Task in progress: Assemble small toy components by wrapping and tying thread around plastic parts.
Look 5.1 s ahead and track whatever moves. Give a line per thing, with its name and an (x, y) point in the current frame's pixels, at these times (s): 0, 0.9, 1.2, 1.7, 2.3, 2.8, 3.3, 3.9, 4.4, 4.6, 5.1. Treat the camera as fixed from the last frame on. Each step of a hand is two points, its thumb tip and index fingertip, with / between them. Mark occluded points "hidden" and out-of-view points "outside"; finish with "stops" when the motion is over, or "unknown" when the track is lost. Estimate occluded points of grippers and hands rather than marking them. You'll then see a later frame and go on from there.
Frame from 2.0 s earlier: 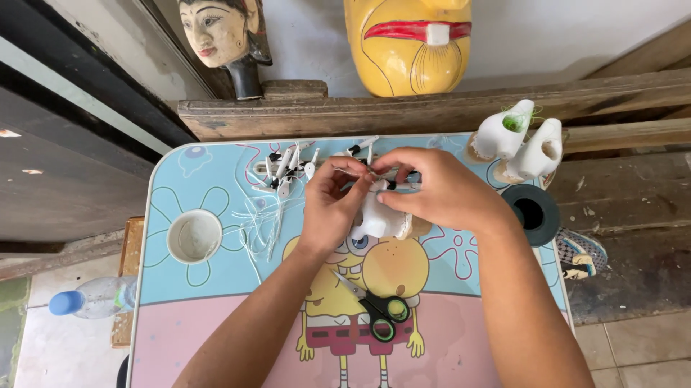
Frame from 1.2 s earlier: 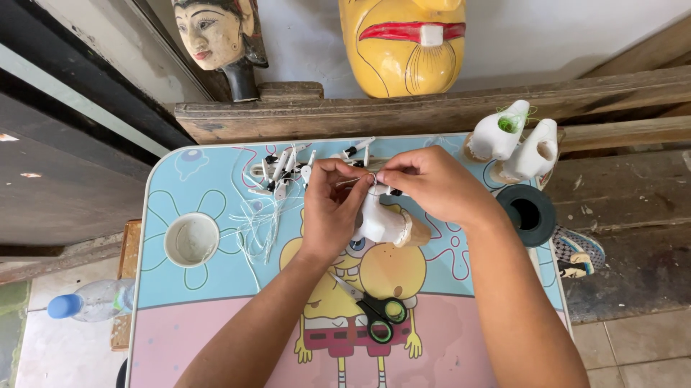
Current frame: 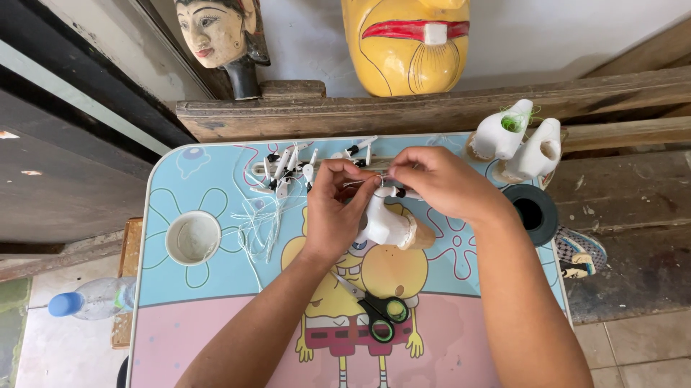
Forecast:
white jointed puppet arm with black bands: (404, 193) (398, 182) (398, 184) (394, 183) (396, 188) (396, 190) hidden hidden hidden hidden (419, 204)
left hand: (377, 181)/(358, 172) (362, 175)/(348, 171) (357, 176)/(341, 184) (361, 175)/(341, 180) (368, 175)/(336, 152) (379, 182)/(346, 153) (377, 179)/(347, 154) (376, 190)/(349, 163) (371, 181)/(357, 174) (371, 178)/(359, 175) (375, 181)/(361, 181)
right hand: (394, 172)/(388, 178) (405, 180)/(395, 178) (410, 180)/(401, 179) (406, 178)/(397, 180) (403, 176)/(397, 179) (387, 171)/(380, 170) (393, 184)/(384, 168) (386, 204)/(376, 160) (377, 195)/(373, 178) (382, 195)/(372, 180) (388, 177)/(381, 181)

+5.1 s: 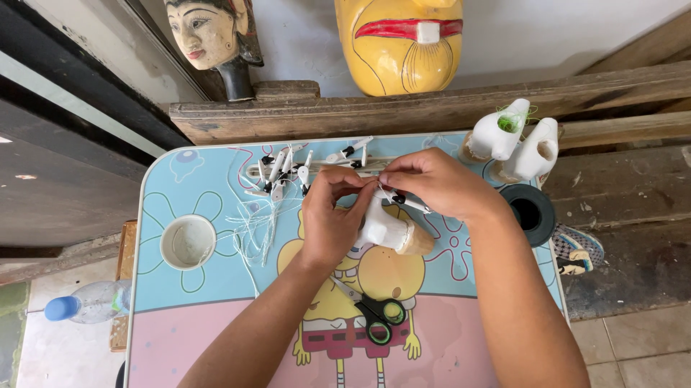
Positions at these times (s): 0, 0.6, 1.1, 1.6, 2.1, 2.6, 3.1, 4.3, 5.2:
white puppet torso with wooden base: (390, 230) (391, 231) (390, 230) (390, 231) (387, 224) (385, 221) (379, 222) (387, 238) (408, 229)
white jointed puppet arm with black bands: (415, 205) (416, 204) (413, 202) (421, 204) (421, 196) (397, 186) (398, 190) (436, 260) (440, 257)
short white thread: (379, 181) (382, 180) (381, 180) (383, 177) (382, 176) (378, 180) (363, 174) hidden hidden
left hand: (370, 182)/(357, 182) (374, 185)/(360, 185) (373, 184)/(360, 184) (374, 184)/(349, 177) (366, 179)/(345, 178) (358, 179)/(346, 182) (360, 176)/(347, 175) (331, 182)/(338, 177) (350, 186)/(370, 167)
right hand: (383, 178)/(377, 182) (391, 170)/(384, 177) (390, 177)/(384, 180) (394, 171)/(386, 174) (394, 164)/(390, 165) (393, 163)/(389, 163) (379, 221)/(377, 174) (374, 247)/(397, 194) (400, 238)/(419, 203)

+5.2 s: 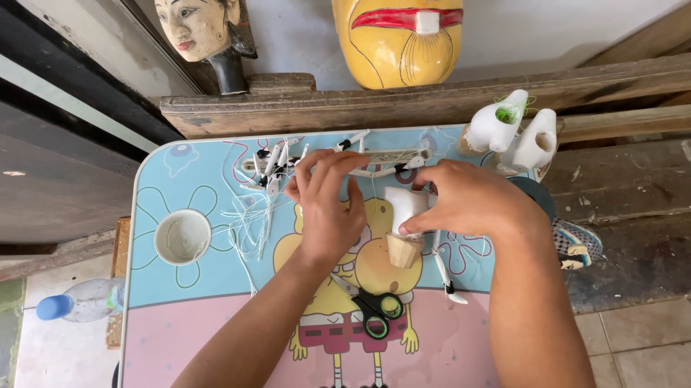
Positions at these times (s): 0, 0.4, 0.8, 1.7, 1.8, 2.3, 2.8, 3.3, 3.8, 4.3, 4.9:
left hand: (347, 180)/(367, 160) (375, 187)/(375, 174) (376, 185)/(373, 177) (366, 180)/(372, 168) (366, 176)/(372, 165) (372, 175)/(373, 167) (368, 190)/(375, 195) (370, 176)/(372, 167) (369, 186)/(370, 168) (370, 188)/(375, 157) (369, 175)/(361, 158)
right hand: (397, 232)/(416, 197) (403, 232)/(422, 197) (399, 224)/(415, 183) (384, 190)/(397, 170) (393, 170)/(405, 166) (389, 157)/(395, 152) (395, 149)/(392, 140) (395, 159)/(386, 145) (395, 162)/(383, 147) (392, 162)/(382, 144) (393, 153)/(393, 144)

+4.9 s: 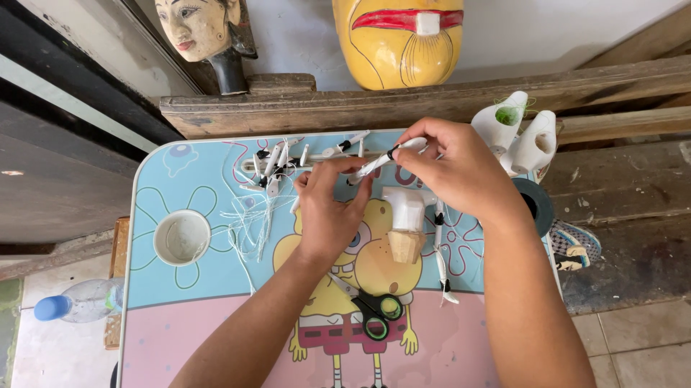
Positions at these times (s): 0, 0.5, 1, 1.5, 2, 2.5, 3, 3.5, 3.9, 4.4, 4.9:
white jointed puppet arm with black bands: (363, 172) (370, 166) (370, 162) (375, 173) (375, 174) (375, 173) (374, 165) (376, 164) (374, 169) (376, 170) (379, 180)
left hand: (369, 176)/(362, 159) (369, 174)/(367, 158) (363, 172)/(363, 154) (363, 170)/(366, 160) (364, 169)/(367, 162) (361, 170)/(364, 162) (358, 166)/(359, 166) (355, 169)/(359, 167) (350, 169)/(355, 170) (355, 169)/(358, 167) (358, 174)/(360, 175)
right hand: (393, 154)/(394, 145) (397, 160)/(398, 138) (388, 168)/(378, 164) (389, 164)/(382, 159) (386, 173)/(378, 170) (388, 176)/(381, 174) (394, 165)/(390, 165) (401, 164)/(395, 165) (398, 161)/(387, 163) (394, 158)/(386, 161) (392, 159)/(388, 164)

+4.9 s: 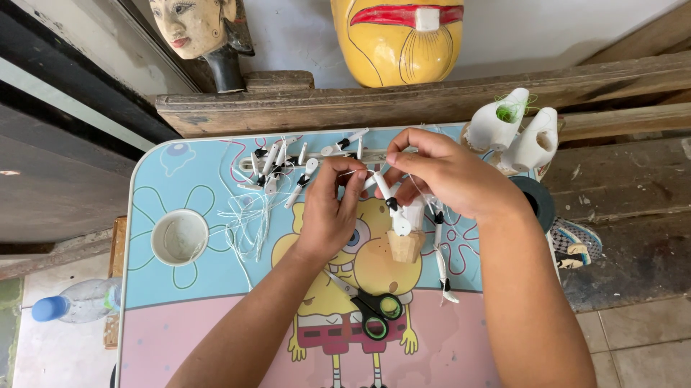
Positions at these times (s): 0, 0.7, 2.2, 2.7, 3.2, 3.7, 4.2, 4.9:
white jointed puppet arm with black bands: (378, 178) (368, 172) (378, 191) (381, 194) (376, 207) (368, 206) (376, 226) (381, 235)
short white thread: (371, 170) (349, 168) hidden (378, 178) hidden hidden hidden hidden
left hand: (357, 172)/(359, 173) (353, 169)/(356, 170) (374, 178)/(372, 179) (366, 182)/(371, 177) (364, 182)/(376, 176) (340, 172)/(353, 168) (337, 172)/(352, 163) (325, 175)/(320, 149)
right hand: (391, 157)/(387, 162) (398, 170)/(370, 161) (389, 184)/(378, 142) (387, 187)/(376, 150) (386, 187)/(371, 143) (370, 195)/(358, 163) (372, 203)/(364, 178) (372, 207)/(360, 189)

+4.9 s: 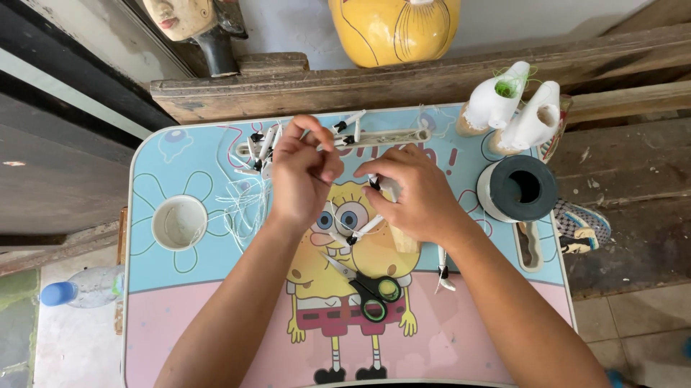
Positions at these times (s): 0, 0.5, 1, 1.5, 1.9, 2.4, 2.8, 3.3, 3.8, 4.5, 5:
white jointed puppet arm with black bands: (378, 218) (378, 217) (378, 217) (379, 216) (380, 214) (376, 205) (366, 195) (363, 194) (361, 196) (371, 203) (367, 196)
short white thread: hidden hidden (342, 223) (337, 218) (317, 199) (383, 171) hidden hidden hidden hidden hidden
left hand: (321, 158)/(315, 131) (316, 209)/(338, 201) (323, 214)/(334, 205) (326, 222)/(321, 215) (295, 194)/(296, 192) (369, 169)/(372, 145) (364, 158)/(367, 145) (365, 163)/(371, 157) (374, 171)/(369, 154) (361, 164)/(371, 150) (367, 170)/(369, 147)
right hand: (369, 190)/(356, 171) (369, 191)/(359, 171) (370, 193)/(360, 172) (370, 190)/(359, 170) (373, 191)/(358, 148) (368, 181)/(367, 154) (372, 172)/(369, 153) (386, 158)/(371, 153) (382, 161)/(369, 156) (378, 168)/(361, 160) (377, 169)/(359, 158)

